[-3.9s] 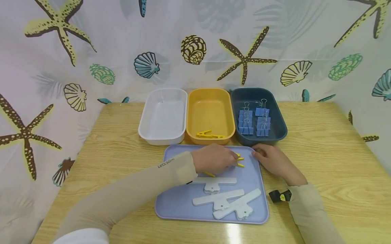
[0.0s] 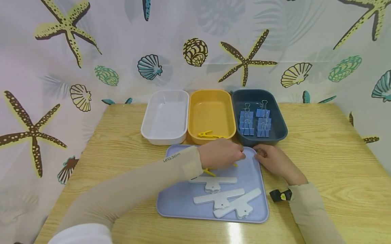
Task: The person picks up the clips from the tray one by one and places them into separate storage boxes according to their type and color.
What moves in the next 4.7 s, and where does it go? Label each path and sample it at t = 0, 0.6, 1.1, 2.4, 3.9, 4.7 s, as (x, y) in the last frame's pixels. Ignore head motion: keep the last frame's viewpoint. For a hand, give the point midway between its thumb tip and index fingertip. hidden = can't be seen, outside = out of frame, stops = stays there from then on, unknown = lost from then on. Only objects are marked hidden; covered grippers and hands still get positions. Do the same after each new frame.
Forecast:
yellow clothespin: (235, 165) (234, 160) hidden (228, 143) (225, 130) (225, 130)
left hand: (237, 160) (236, 156) (233, 151) (228, 139) (226, 129) (227, 130)

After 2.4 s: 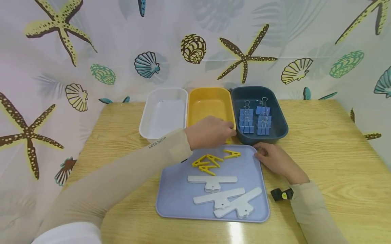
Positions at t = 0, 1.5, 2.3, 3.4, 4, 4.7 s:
yellow clothespin: (228, 142) (225, 129) (225, 128) (225, 129) (224, 130) (217, 130)
left hand: (228, 137) (225, 128) (227, 129) (225, 129) (224, 129) (220, 128)

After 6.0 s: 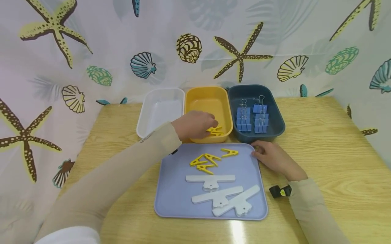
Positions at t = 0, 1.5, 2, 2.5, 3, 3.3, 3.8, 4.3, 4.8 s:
yellow clothespin: (211, 158) (211, 158) (211, 158) (211, 158) (213, 158) (214, 159) (215, 160) (216, 160) (217, 152)
left hand: (213, 132) (209, 152) (209, 157) (209, 159) (211, 158) (215, 158) (219, 159) (219, 158) (218, 149)

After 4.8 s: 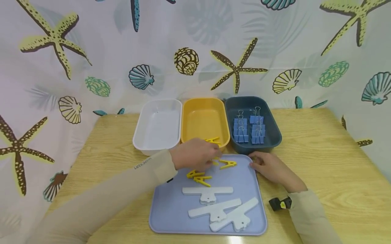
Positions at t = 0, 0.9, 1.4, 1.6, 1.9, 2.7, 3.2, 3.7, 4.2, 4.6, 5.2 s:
yellow clothespin: (214, 162) (210, 145) (207, 139) (204, 136) (202, 134) (202, 135) (200, 136) (200, 137) (200, 139) hidden hidden
left hand: (215, 159) (214, 144) (210, 140) (207, 137) (202, 136) (203, 135) (202, 133) (201, 134) (200, 134) (206, 134) (210, 136)

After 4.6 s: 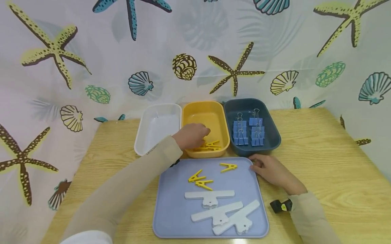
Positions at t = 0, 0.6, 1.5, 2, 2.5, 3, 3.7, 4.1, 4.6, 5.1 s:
left hand: (206, 138) (210, 139) (215, 144) (218, 147) (222, 150) (225, 154) (229, 162) (232, 162) stops

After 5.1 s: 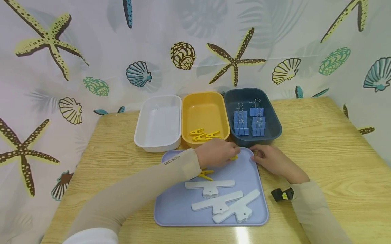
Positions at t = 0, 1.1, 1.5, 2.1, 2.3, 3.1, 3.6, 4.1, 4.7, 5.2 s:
yellow clothespin: (232, 158) (234, 159) (234, 157) (235, 150) (235, 148) (232, 140) (229, 136) (224, 133) (219, 130) (218, 127)
left hand: (234, 155) (234, 156) (234, 155) (234, 149) (233, 147) (230, 139) (228, 135) (223, 130) (219, 126) (218, 126)

